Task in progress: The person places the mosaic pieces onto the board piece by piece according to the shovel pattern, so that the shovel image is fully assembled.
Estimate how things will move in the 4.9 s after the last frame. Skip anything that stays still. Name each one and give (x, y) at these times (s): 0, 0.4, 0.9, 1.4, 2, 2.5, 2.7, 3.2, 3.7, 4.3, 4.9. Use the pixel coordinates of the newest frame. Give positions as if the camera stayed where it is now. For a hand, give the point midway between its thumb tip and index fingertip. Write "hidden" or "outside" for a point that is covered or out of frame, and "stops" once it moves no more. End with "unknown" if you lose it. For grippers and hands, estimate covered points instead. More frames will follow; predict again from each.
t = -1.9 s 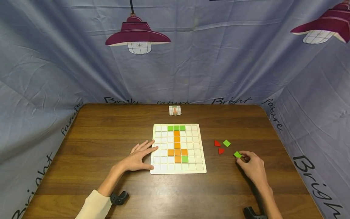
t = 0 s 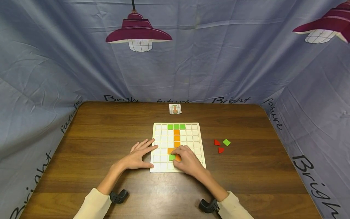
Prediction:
green square tile: (227, 142) (227, 142) (227, 142) (227, 142) (227, 142) (227, 143) (227, 142) (227, 142) (214, 144) (189, 159) (178, 166)
right hand: (176, 158) (175, 159) (173, 160) (195, 152) (226, 147) (231, 144) (231, 144) (231, 143) (218, 145) (193, 160) (182, 167)

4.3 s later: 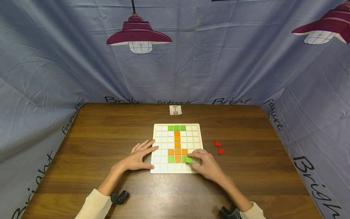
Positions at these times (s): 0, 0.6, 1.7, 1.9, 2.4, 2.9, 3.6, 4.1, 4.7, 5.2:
green square tile: (189, 159) (178, 166) stops
red quarter-circle tile: (221, 151) (221, 151) (221, 151) (221, 151) (221, 151) (221, 151) (220, 152) (218, 153) (198, 158) (186, 164)
right hand: (193, 161) (182, 168) (181, 167) (186, 164) (213, 156) (227, 154) (223, 153) (220, 154) (200, 161) (188, 166)

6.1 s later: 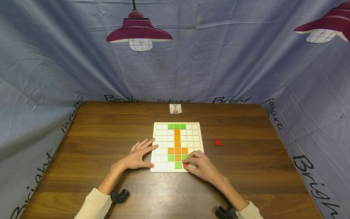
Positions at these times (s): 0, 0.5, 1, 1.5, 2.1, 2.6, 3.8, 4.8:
red quarter-circle tile: (217, 142) (217, 142) (217, 142) (217, 142) (217, 140) (214, 137) (177, 161) hidden
right hand: (187, 166) (186, 167) (198, 158) (221, 149) (222, 142) (218, 139) (182, 162) unknown

